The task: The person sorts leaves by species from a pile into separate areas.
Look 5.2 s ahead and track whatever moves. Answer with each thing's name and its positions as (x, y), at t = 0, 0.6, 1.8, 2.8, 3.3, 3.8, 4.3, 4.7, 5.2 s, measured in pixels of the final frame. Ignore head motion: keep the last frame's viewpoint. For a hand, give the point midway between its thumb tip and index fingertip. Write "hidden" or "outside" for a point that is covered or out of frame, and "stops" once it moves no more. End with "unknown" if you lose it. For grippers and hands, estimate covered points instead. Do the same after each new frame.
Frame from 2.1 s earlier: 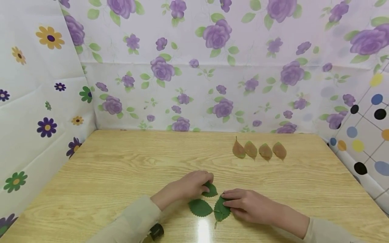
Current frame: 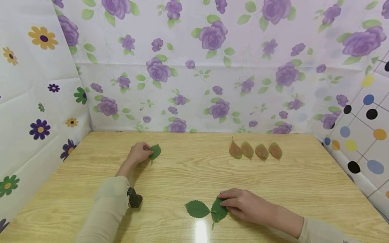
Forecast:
green leaf with thin stem: (220, 208) (220, 208) (221, 206) (222, 187) (211, 167) (197, 154) (180, 149) (170, 153) (168, 153)
right hand: (222, 204) (221, 205) (218, 201) (219, 181) (209, 160) (198, 149) (182, 144) (172, 148) (169, 149)

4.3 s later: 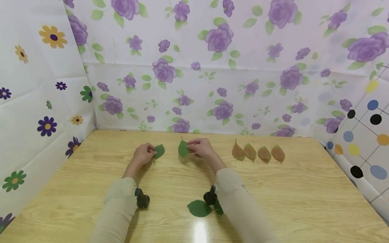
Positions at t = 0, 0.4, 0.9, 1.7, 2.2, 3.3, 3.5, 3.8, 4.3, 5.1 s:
green leaf with thin stem: (184, 149) (173, 153) stops
left hand: (154, 151) (154, 151) (154, 151) (154, 151) (154, 151) (154, 151) (154, 151) (154, 151) (154, 149) (180, 163)
right hand: (185, 145) (175, 148) (173, 149) (172, 150) (174, 140) (205, 178) (212, 189) (216, 197) (220, 200) (219, 203)

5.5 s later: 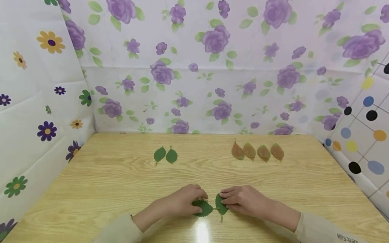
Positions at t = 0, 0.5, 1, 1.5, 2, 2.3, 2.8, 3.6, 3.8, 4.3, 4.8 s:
broad serrated green leaf: (203, 209) (204, 208) (203, 206) (200, 199) (198, 180) (197, 171) (190, 154) (183, 152) stops
left hand: (202, 202) (201, 205) (201, 202) (198, 191) (194, 174) (191, 167) (184, 151) (178, 150) stops

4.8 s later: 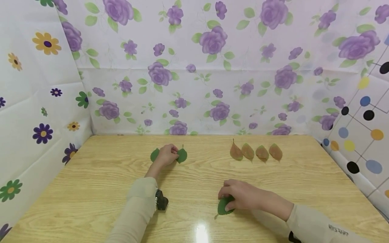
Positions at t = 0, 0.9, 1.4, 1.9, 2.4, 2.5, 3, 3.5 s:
oval serrated green leaf: (226, 205) (224, 184) (216, 166) (206, 154) (197, 152) (196, 152) (194, 153) hidden
right hand: (220, 203) (220, 182) (215, 162) (206, 150) (199, 148) (198, 148) (196, 151) unknown

